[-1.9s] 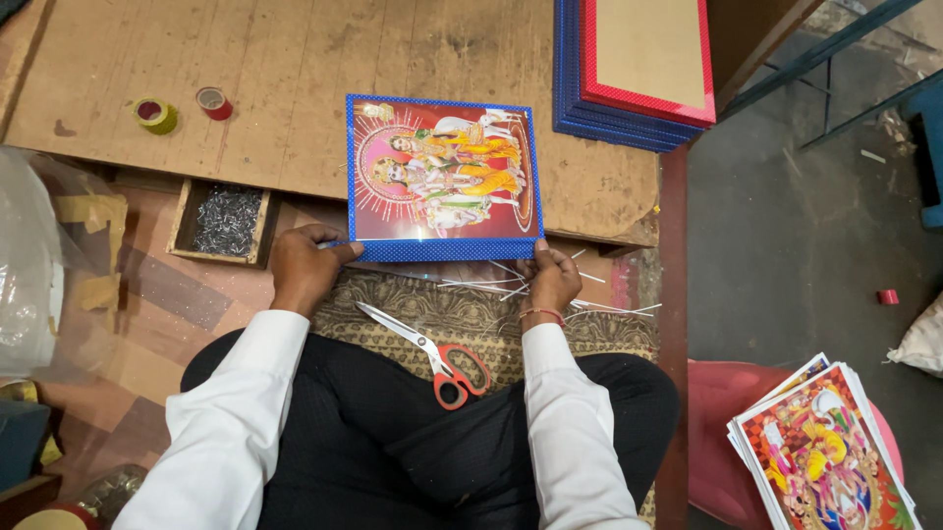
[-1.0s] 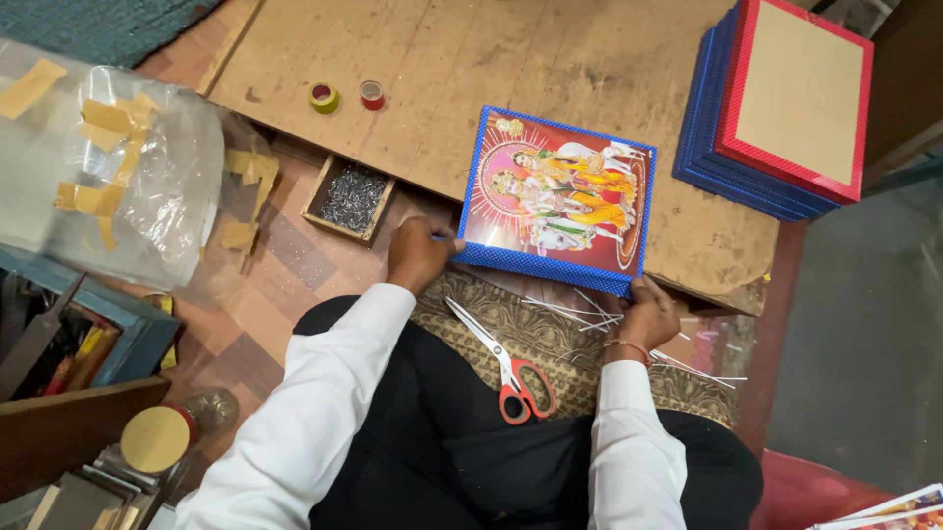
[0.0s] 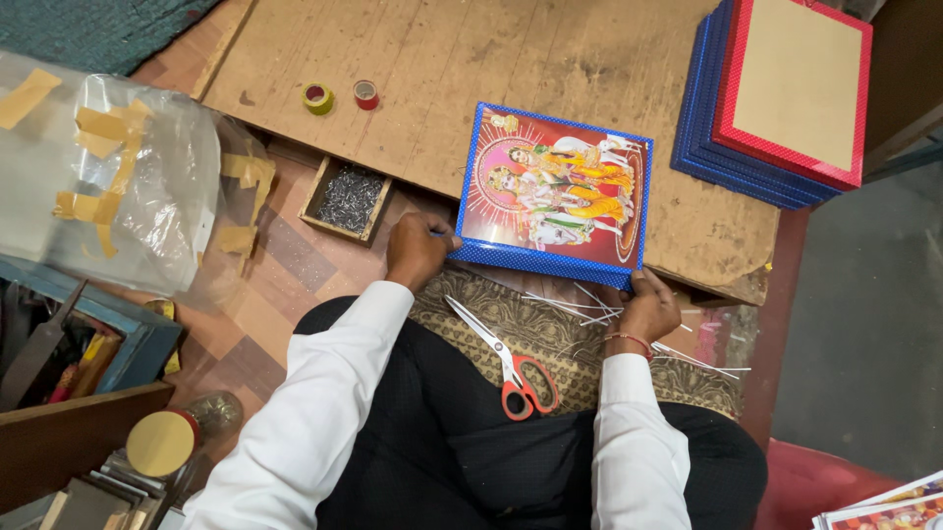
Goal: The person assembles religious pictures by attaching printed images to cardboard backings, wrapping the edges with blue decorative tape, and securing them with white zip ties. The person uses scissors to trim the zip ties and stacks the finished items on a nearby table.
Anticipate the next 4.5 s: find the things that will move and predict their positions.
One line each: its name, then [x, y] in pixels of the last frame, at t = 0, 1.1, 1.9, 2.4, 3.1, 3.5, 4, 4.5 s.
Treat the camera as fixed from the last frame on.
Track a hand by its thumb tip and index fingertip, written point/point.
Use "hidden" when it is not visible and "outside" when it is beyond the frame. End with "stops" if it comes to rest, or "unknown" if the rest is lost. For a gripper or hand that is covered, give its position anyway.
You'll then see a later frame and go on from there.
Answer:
orange-handled scissors: [505, 358] [505, 358] [505, 358] [505, 358] [491, 369] [465, 391] [466, 334] [474, 358]
blue tape roll: [438, 231] hidden hidden hidden hidden hidden hidden [444, 200]
left hand: [458, 241]/[449, 238] [458, 243]/[447, 237] [450, 239]/[454, 236] [464, 240]/[460, 242] [486, 245]/[487, 248] [482, 248]/[479, 248] [482, 246]/[478, 249] [456, 209]/[450, 200]
right hand: [638, 273]/[643, 266] [637, 274]/[643, 268] [644, 270]/[646, 264] [473, 241]/[481, 243] [506, 396]/[524, 365] [493, 393]/[469, 388] [473, 344]/[466, 337] [473, 373]/[486, 343]

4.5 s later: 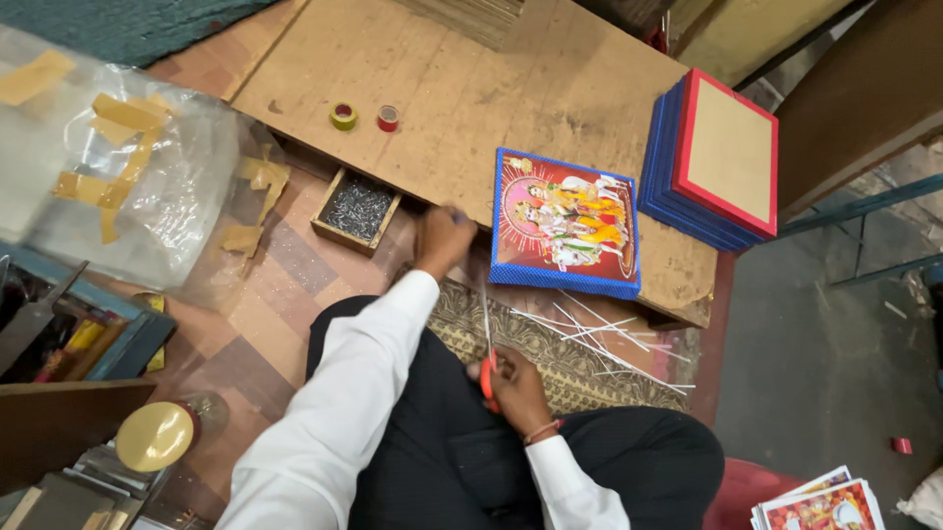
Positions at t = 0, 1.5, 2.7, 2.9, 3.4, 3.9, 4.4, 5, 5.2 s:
deity picture board with blue taped border: [564, 222] [557, 261] [551, 290] [550, 292] [527, 282] [531, 285] [535, 289] [557, 296] [552, 297]
orange-handled scissors: [488, 353] [502, 388] stops
blue tape roll: [457, 216] [424, 176] stops
left hand: [468, 225]/[461, 217] [522, 259]/[492, 202] [492, 233]/[485, 239] [492, 234]/[482, 243] [495, 237]/[483, 244] [495, 232]/[483, 235] [550, 293]/[574, 277] [544, 282]/[554, 279] [528, 270]/[535, 262]
right hand: [480, 371]/[489, 345] [627, 311]/[625, 294] [642, 304]/[637, 301] [640, 307]/[639, 301] [566, 279]/[578, 278] [564, 267]/[576, 278] [566, 263]/[568, 268] [583, 304]/[576, 284] [597, 302]/[597, 287]

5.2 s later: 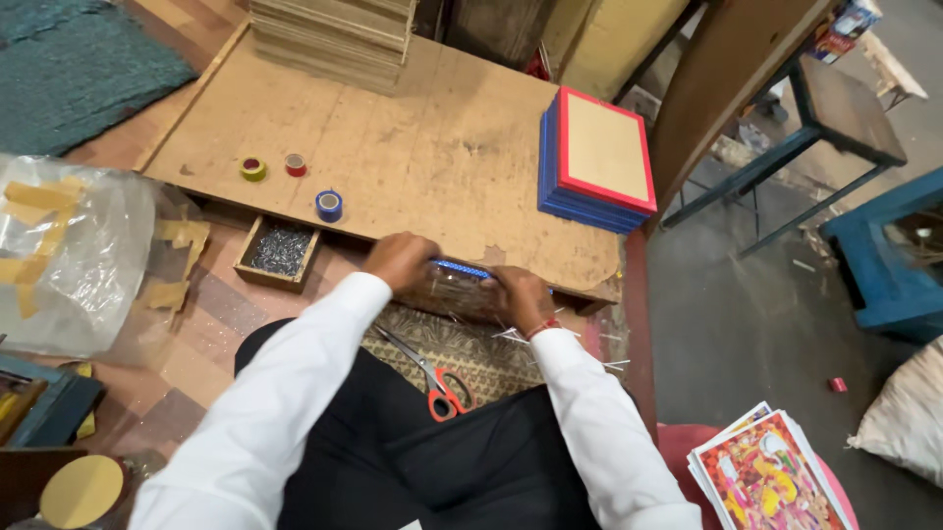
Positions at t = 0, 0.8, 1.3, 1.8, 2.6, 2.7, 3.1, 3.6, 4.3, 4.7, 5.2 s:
deity picture board with blue taped border: [460, 287] [461, 279] [469, 272] [473, 329] [510, 309] [513, 318] [532, 301] [536, 290] [509, 341] [488, 278] [555, 333]
left hand: [430, 266]/[436, 258] [405, 235]/[386, 234] [398, 221]/[394, 210] [409, 208]/[414, 221] [411, 190]/[428, 192] [414, 189]/[432, 196] [447, 302]/[469, 307] [426, 356]/[446, 355] [410, 378]/[425, 360] [395, 333]/[408, 318] [421, 366]/[433, 342]
right hand: [495, 283]/[493, 270] [519, 263]/[549, 272] [561, 261]/[552, 261] [605, 265]/[588, 263] [541, 392]/[577, 333] [580, 357]/[587, 324] [602, 350]/[582, 334] [614, 348]/[585, 327] [648, 296]/[641, 292] [540, 413]/[529, 411] [720, 351]/[631, 321]

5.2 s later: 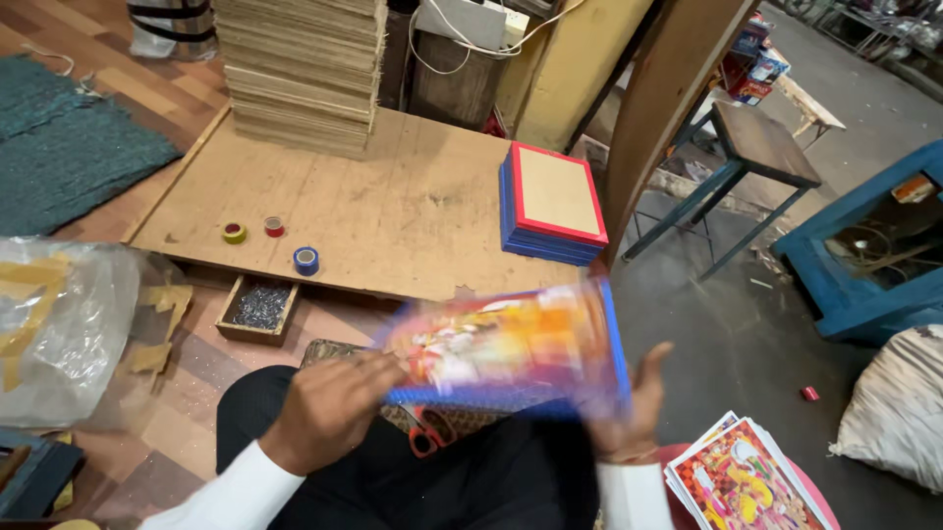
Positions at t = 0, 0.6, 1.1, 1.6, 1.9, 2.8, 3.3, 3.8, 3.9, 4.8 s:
deity picture board with blue taped border: [504, 350] [481, 367] [471, 388] [463, 386] [464, 386] [508, 370] [551, 236] [558, 185] stops
left hand: [387, 389]/[396, 366] [381, 381]/[372, 312] [398, 349]/[377, 317] [388, 347]/[396, 349] [382, 346]/[385, 348] [429, 325]/[430, 312] [503, 242]/[498, 226] [532, 191]/[517, 177] [534, 207]/[518, 186] [524, 224]/[523, 220]
right hand: [646, 353]/[572, 336] [593, 371]/[574, 352] [581, 391]/[562, 369] [577, 388]/[561, 369] [579, 388]/[562, 367] [673, 368]/[680, 349] [605, 297]/[604, 285] [604, 225]/[607, 218] [600, 233]/[608, 223] [595, 243]/[602, 229]

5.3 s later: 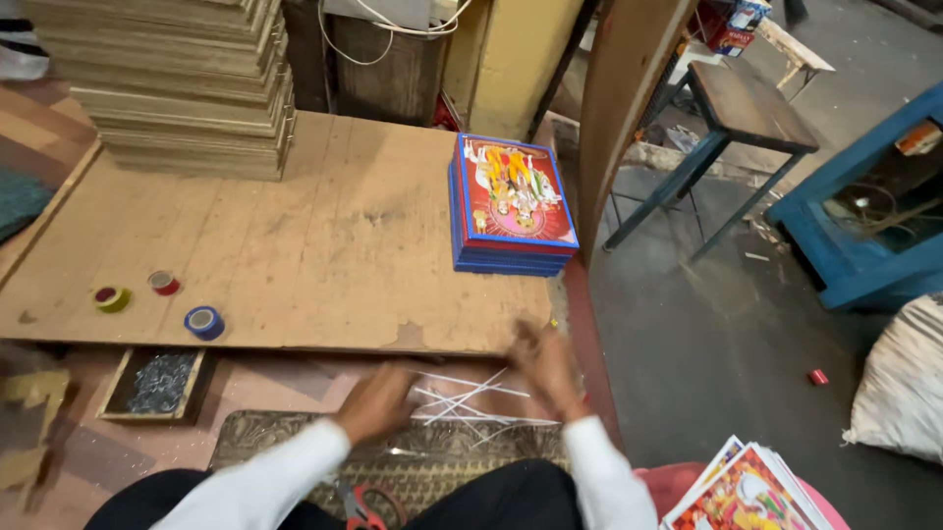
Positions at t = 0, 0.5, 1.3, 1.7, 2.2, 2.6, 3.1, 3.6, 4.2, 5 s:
red deity print: [744, 498] [744, 498] [744, 498] outside outside outside outside outside outside [613, 403]
left hand: [417, 395]/[419, 370] [337, 488]/[350, 472] [327, 479]/[325, 463] [323, 477]/[320, 462] outside outside [627, 529]/[624, 518] outside/[624, 526] outside/[615, 515] [582, 430]/[571, 403]
right hand: [513, 347]/[520, 321] [441, 479]/[448, 451] outside outside outside outside outside outside outside outside

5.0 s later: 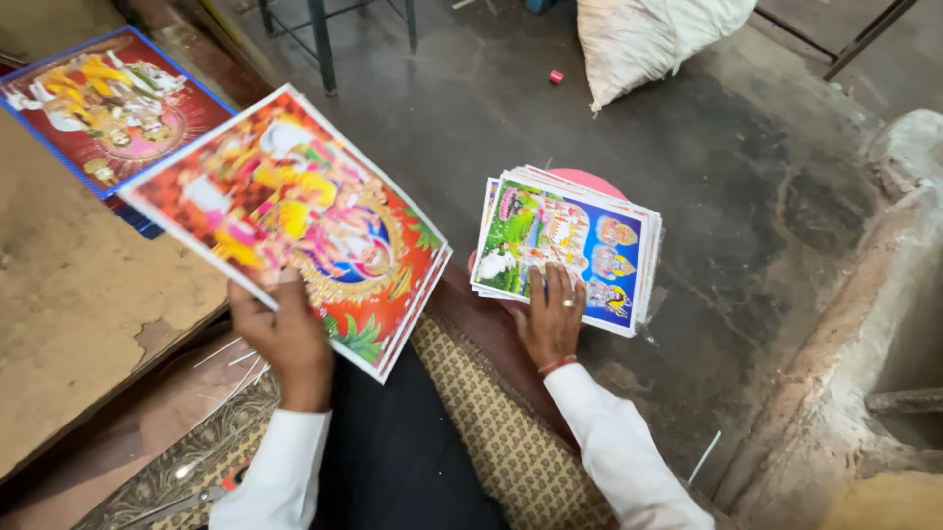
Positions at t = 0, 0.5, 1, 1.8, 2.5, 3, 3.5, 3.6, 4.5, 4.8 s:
red deity print: [290, 228] [375, 296] [510, 264] [573, 315] hidden hidden hidden hidden hidden hidden
red deity print: [413, 302] [460, 370] [570, 320] hidden hidden hidden hidden hidden hidden hidden
bunch of prints with blue top sheet: [566, 250] [589, 242] [594, 200] [560, 238] hidden hidden hidden hidden hidden hidden
left hand: [294, 270]/[273, 257] [367, 307]/[348, 290] [497, 277]/[480, 268] [388, 403]/[386, 396] outside outside unknown
right hand: [517, 310]/[534, 271] [547, 254]/[552, 239] [571, 218]/[582, 198] [422, 346]/[426, 337] [116, 386]/[110, 363] [168, 368]/[160, 348] [164, 371]/[153, 353] [145, 365]/[141, 344] [202, 286]/[191, 284] [170, 349]/[148, 339]

